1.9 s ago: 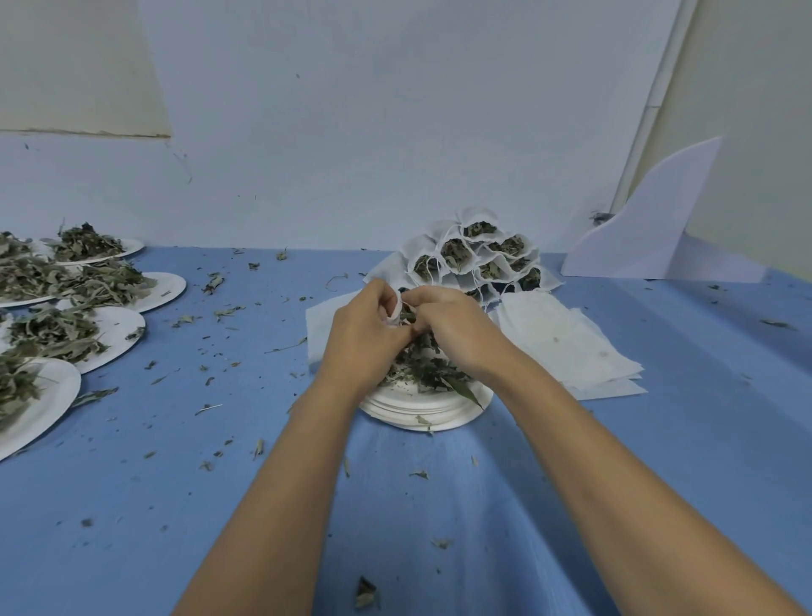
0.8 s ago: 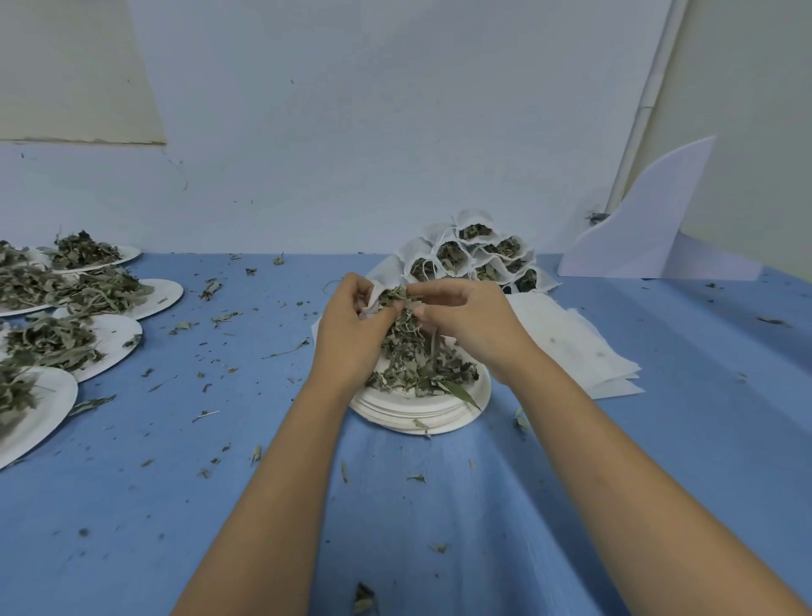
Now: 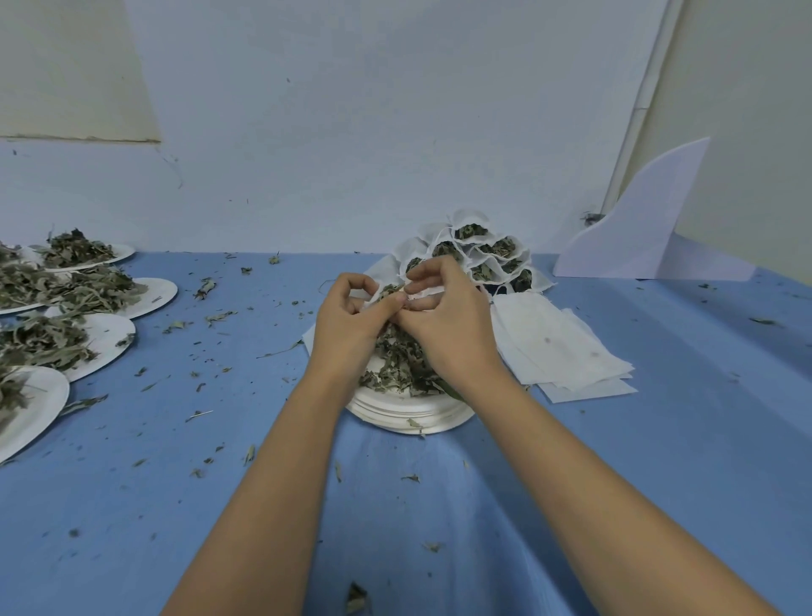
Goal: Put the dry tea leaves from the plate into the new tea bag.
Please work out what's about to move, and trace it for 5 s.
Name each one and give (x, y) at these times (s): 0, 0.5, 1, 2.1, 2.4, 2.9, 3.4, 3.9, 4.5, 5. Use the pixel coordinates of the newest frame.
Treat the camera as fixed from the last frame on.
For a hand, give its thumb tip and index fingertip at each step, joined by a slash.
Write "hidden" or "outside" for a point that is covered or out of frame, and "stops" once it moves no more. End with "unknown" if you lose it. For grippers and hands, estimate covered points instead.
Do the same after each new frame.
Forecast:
white drawstring tea bag: (370, 302) (366, 300) (381, 307) (367, 307) (375, 303) (373, 303) (381, 297) (391, 297) (383, 300) (387, 313)
dry green tea leaves: (398, 335) (396, 331) (408, 330) (396, 339) (400, 340) (406, 341) (410, 363) stops
left hand: (404, 293)/(380, 288) (384, 306)/(364, 292) (409, 319)/(393, 302) (397, 318)/(383, 305) (410, 311)/(392, 295) (406, 302)/(379, 298) (403, 317)/(378, 307) (407, 316)/(386, 308) (364, 310)/(359, 299) (394, 297)/(389, 295)
right hand: (395, 303)/(406, 276) (426, 287)/(419, 266) (425, 311)/(408, 294) (394, 294)/(399, 303) (405, 295)/(405, 294) (420, 284)/(396, 282) (411, 292)/(402, 280) (417, 295)/(415, 295) (392, 324)/(391, 324) (417, 298)/(418, 301)

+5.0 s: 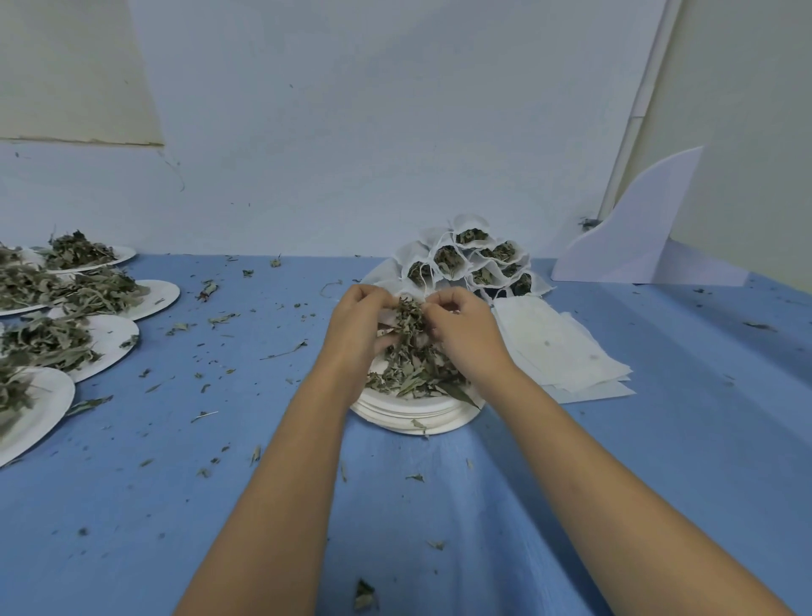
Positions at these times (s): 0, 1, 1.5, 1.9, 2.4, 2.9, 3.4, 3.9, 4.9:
white drawstring tea bag: (391, 315) (383, 292) (401, 297) (395, 302) (380, 318) (380, 314) (347, 293) (326, 281) (337, 287)
dry green tea leaves: (414, 361) (414, 361) (414, 361) (414, 361) (414, 361) (414, 361) (398, 360) (380, 351) (396, 360)
left hand: (397, 299)/(393, 298) (371, 309)/(366, 312) (427, 337)/(390, 311) (409, 313)/(392, 320) (374, 308)/(358, 314) (348, 310)/(345, 315) (321, 276)/(318, 293) (294, 269)/(292, 284) (308, 274)/(306, 288)
right hand: (421, 301)/(421, 304) (403, 316)/(402, 320) (427, 298)/(423, 300) (430, 298)/(429, 301) (398, 302)/(395, 300) (408, 309)/(407, 298) (381, 388)/(384, 310) (366, 356)/(370, 323) (405, 377)/(392, 335)

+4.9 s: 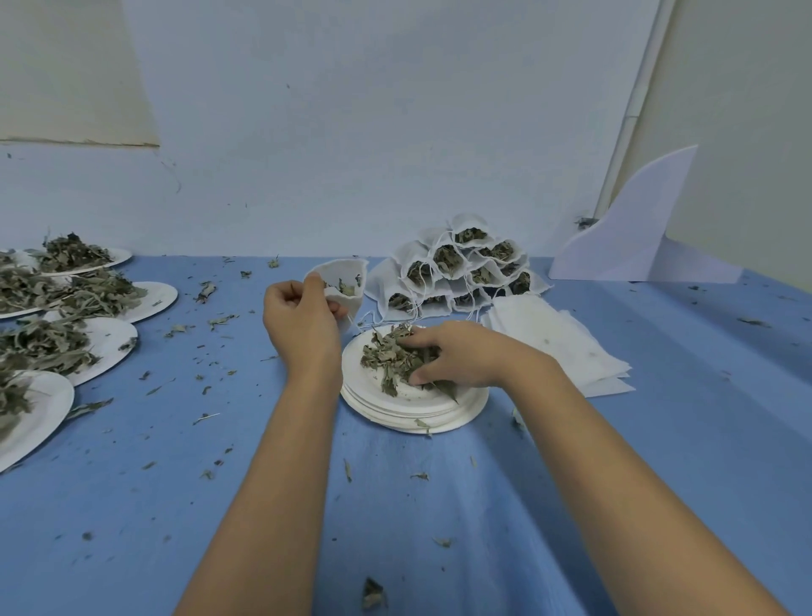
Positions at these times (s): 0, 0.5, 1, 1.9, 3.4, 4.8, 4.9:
white drawstring tea bag: (339, 287) (356, 293) (393, 308) (370, 318) (378, 304) (393, 311) (392, 311)
dry green tea leaves: (400, 359) (398, 359) (431, 299) (435, 325) (420, 367) stops
left hand: (309, 275)/(307, 289) (328, 279)/(325, 291) (373, 278)/(367, 292) (448, 321)/(422, 311) (393, 311)/(375, 319) (388, 316)/(390, 316) (388, 317)/(389, 319)
right hand: (407, 377)/(394, 334) (426, 344)/(402, 341) (439, 292)/(433, 276) (435, 310)/(426, 298) (423, 309)/(417, 278) (407, 318)/(420, 324) (406, 321)/(419, 328)

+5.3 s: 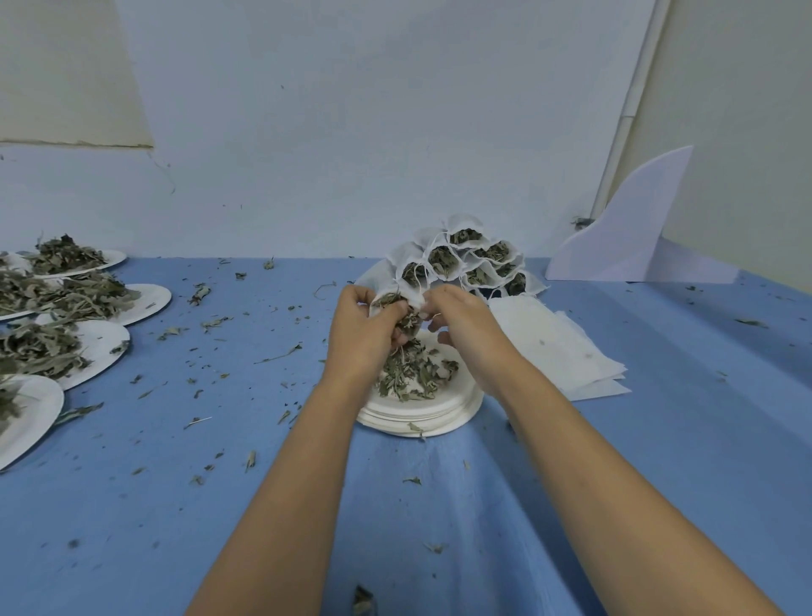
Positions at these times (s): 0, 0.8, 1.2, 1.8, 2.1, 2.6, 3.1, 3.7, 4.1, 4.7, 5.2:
white drawstring tea bag: (396, 307) (385, 308) (375, 310) (400, 308) (392, 311) (397, 313) (382, 322) (398, 311) (401, 318) (392, 304) (404, 309)
left hand: (402, 301)/(381, 300) (398, 296)/(382, 293) (369, 308)/(358, 302) (385, 285)/(393, 291) (394, 310)/(381, 304) (389, 312)/(383, 301) (366, 320)/(355, 316) (381, 306)/(379, 303) (383, 317)/(391, 310) (375, 294)/(365, 309) (395, 307)/(388, 304)
right hand: (423, 302)/(418, 307) (414, 297)/(412, 296) (394, 314)/(392, 312) (415, 303)/(422, 304) (401, 303)/(408, 307) (415, 298)/(414, 301) (399, 323)/(393, 323) (410, 305)/(414, 282) (409, 316)/(407, 307) (398, 326)/(396, 273) (399, 319)/(398, 290)

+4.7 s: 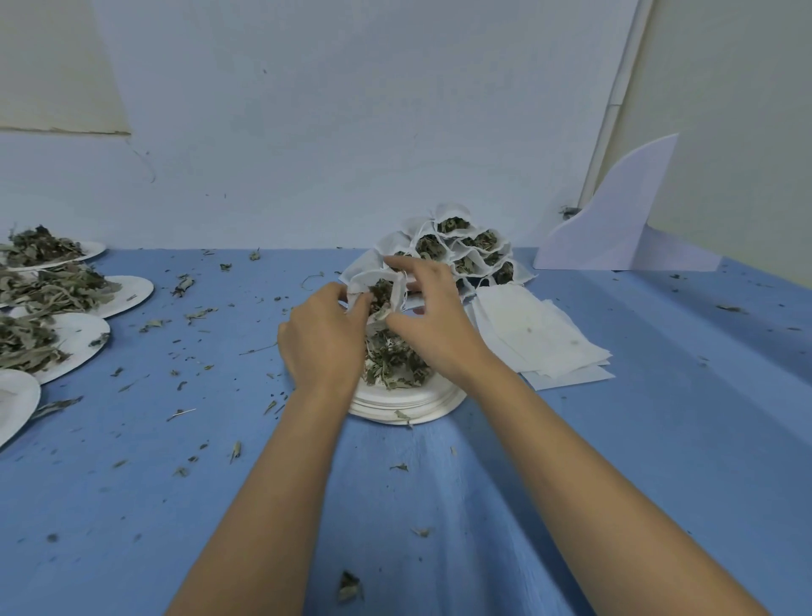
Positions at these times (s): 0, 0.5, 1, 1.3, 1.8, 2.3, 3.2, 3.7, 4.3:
white drawstring tea bag: (378, 292) (391, 297) (394, 310) (396, 303) (389, 303) (384, 314) (367, 294) (328, 296) (325, 293)
dry green tea leaves: (395, 361) (395, 361) (395, 361) (395, 361) (395, 361) (395, 361) (395, 361) (360, 349) (363, 351)
left hand: (362, 283)/(351, 298) (381, 295)/(375, 292) (368, 296)/(362, 298) (393, 303)/(380, 292) (361, 297)/(363, 296) (368, 297)/(369, 290) (324, 275)/(331, 272) (285, 268)/(294, 272) (280, 268)/(290, 270)
right hand: (384, 315)/(382, 261) (386, 307)/(384, 279) (413, 316)/(404, 287) (407, 313)/(412, 284) (410, 294)/(404, 274) (408, 314)/(372, 294) (396, 292)/(394, 274) (339, 361)/(343, 320) (348, 333)/(360, 317)

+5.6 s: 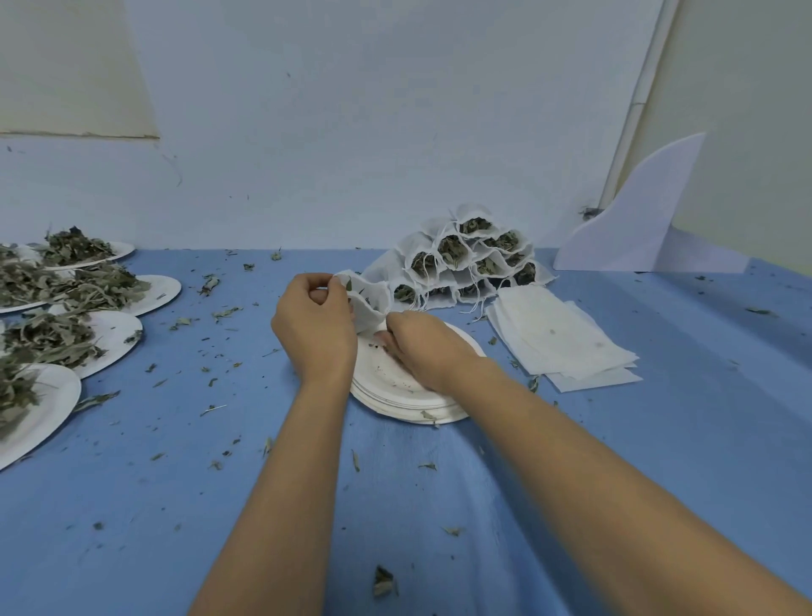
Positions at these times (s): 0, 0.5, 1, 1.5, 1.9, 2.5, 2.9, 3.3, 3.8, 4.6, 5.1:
white drawstring tea bag: (365, 301) (377, 304) (384, 309) (404, 316) (405, 322) (407, 319) (404, 323) (408, 323) (402, 326) (403, 320) (393, 316)
dry green tea leaves: (409, 347) (429, 328) (432, 320) (441, 307) (431, 299) (424, 295) (420, 302) (422, 317) (411, 328) (406, 319) (393, 319)
left hand: (328, 279)/(335, 280) (339, 280)/(347, 282) (350, 283)/(356, 284) (387, 280)/(391, 281) (409, 296)/(411, 303) (413, 282)/(418, 290) (406, 284)/(412, 292) (429, 290)/(407, 290) (412, 308)/(396, 295) (407, 312)/(391, 294) (368, 311)/(368, 301)
right hand: (379, 327)/(394, 338) (434, 284)/(411, 307) (437, 274)/(424, 300) (450, 233)/(457, 278) (465, 231)/(415, 263) (444, 231)/(404, 243) (436, 247)/(382, 248) (428, 240)/(384, 261) (425, 248)/(392, 248) (409, 318)/(402, 304) (417, 312)/(414, 315)

